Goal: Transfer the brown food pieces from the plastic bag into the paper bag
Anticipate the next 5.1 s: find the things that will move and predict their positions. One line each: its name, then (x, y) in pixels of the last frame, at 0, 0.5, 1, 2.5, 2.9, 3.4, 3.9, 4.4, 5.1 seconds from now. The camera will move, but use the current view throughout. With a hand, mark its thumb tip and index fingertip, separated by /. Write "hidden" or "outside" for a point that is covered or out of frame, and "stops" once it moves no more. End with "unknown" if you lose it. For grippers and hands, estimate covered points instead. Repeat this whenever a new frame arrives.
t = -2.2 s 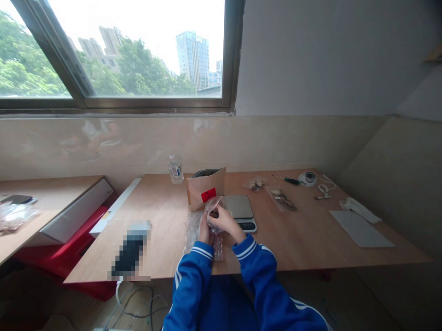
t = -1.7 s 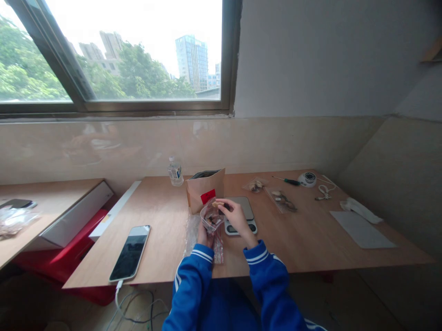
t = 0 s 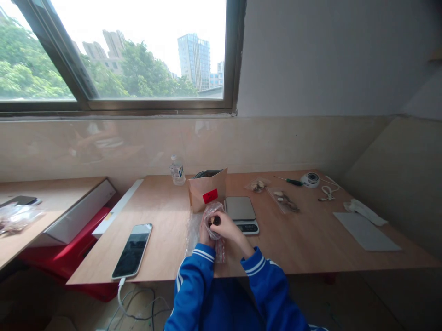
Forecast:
tan and brown food piece: (216, 221) (220, 200) hidden hidden hidden hidden hidden hidden hidden
bunch of brown food slices: hidden hidden hidden (218, 218) (220, 196) (213, 170) (214, 174) (212, 174) (208, 175)
right hand: (212, 227)/(208, 219) (218, 203)/(216, 195) (210, 174)/(208, 167) (214, 220)/(209, 217) (224, 197)/(223, 194) (215, 173)/(207, 167) (218, 178)/(207, 169) (216, 177)/(206, 170) (211, 177)/(197, 173)

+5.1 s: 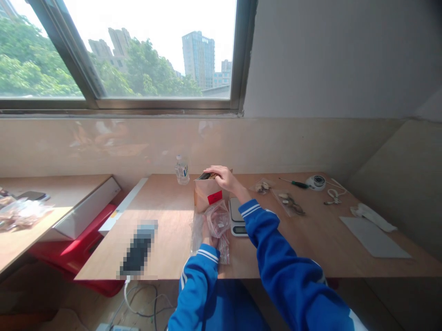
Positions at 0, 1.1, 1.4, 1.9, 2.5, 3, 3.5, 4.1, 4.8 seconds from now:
clear zip plastic bag: (218, 221) (243, 219) (249, 226) (234, 239) (218, 234) (216, 238) stops
clear zip plastic bag: (291, 203) (291, 203) (291, 203) (291, 203) (291, 203) (291, 202) (271, 212) (256, 229) (237, 238)
left hand: (206, 215)/(216, 212) (234, 219)/(232, 208) (237, 228)/(236, 217) (224, 220)/(225, 221) (204, 221)/(208, 214) (216, 233)/(220, 221) (238, 225)/(237, 215) (243, 231)/(239, 229) (240, 235)/(241, 245)
right hand: (218, 178)/(203, 174) (246, 218)/(249, 209) (249, 217)/(247, 213) (237, 225)/(231, 221) (227, 223)/(225, 218) (287, 208)/(288, 202) (285, 218)/(283, 216) (272, 227)/(267, 228) (241, 237)/(242, 243)

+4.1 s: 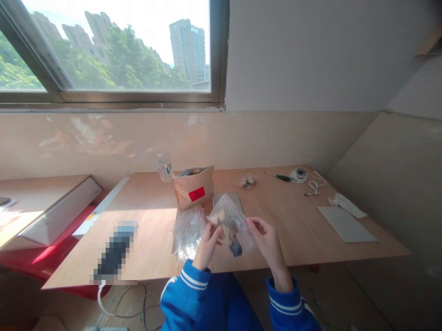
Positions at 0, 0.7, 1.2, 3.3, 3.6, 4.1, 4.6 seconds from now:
clear zip plastic bag: (230, 225) (206, 236) (218, 234) (197, 226) (195, 229) (195, 227) (193, 225)
pale food slice: hidden hidden hidden (199, 219) (201, 222) (211, 160) (197, 177)
left hand: (222, 227)/(219, 225) (215, 232)/(217, 241) (222, 237)/(218, 256) (190, 221)/(198, 218) (189, 221)/(199, 217) (190, 220)/(195, 213) (191, 218)/(196, 213)
right hand: (247, 222)/(245, 223) (215, 234)/(218, 240) (241, 221)/(241, 223) (197, 226)/(197, 217) (203, 226)/(196, 219) (206, 165)/(207, 157) (194, 177)/(192, 164)

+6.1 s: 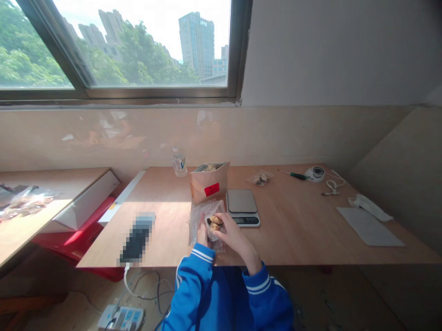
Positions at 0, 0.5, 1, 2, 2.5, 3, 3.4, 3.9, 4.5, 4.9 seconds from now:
clear zip plastic bag: (213, 226) (213, 227) (213, 225) (214, 222) (216, 221) (223, 205) (223, 213) (220, 215) (220, 213) (215, 214)
long tan food piece: (216, 221) (217, 218) (228, 195) hidden hidden hidden hidden hidden hidden hidden
dark brown food piece: hidden hidden hidden hidden hidden hidden hidden hidden (223, 215) (231, 195)
right hand: (217, 232)/(214, 220) (217, 224)/(219, 217) (228, 195)/(235, 193) (217, 165)/(216, 160) (217, 222)/(212, 219) unknown

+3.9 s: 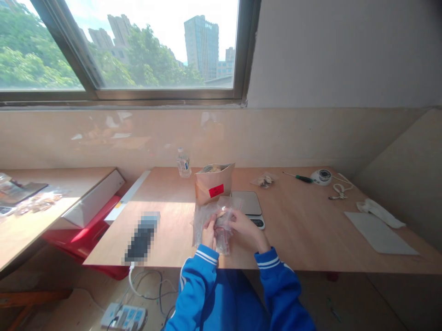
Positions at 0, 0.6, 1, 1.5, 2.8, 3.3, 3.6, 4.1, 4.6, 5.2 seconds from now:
clear zip plastic bag: (224, 216) (224, 215) (219, 215) (219, 216) (246, 221) (223, 230) (214, 227) stops
dark brown food piece: hidden (228, 217) (236, 196) hidden hidden hidden hidden hidden hidden hidden
left hand: (217, 215)/(219, 213) (215, 214)/(216, 211) (212, 214)/(214, 212) (214, 215)/(215, 212) (231, 215)/(236, 219) (214, 209)/(215, 214) (199, 207)/(192, 204) (223, 228)/(221, 214) (218, 225)/(214, 213) (213, 182)/(212, 173)
right hand: (223, 224)/(217, 216) (222, 219)/(219, 215) (240, 191)/(238, 187) (213, 167)/(206, 164) (253, 212)/(252, 212) (233, 218)/(229, 219) (234, 216)/(230, 214) (268, 227)/(261, 221) (265, 229)/(261, 220) (301, 222)/(303, 208)

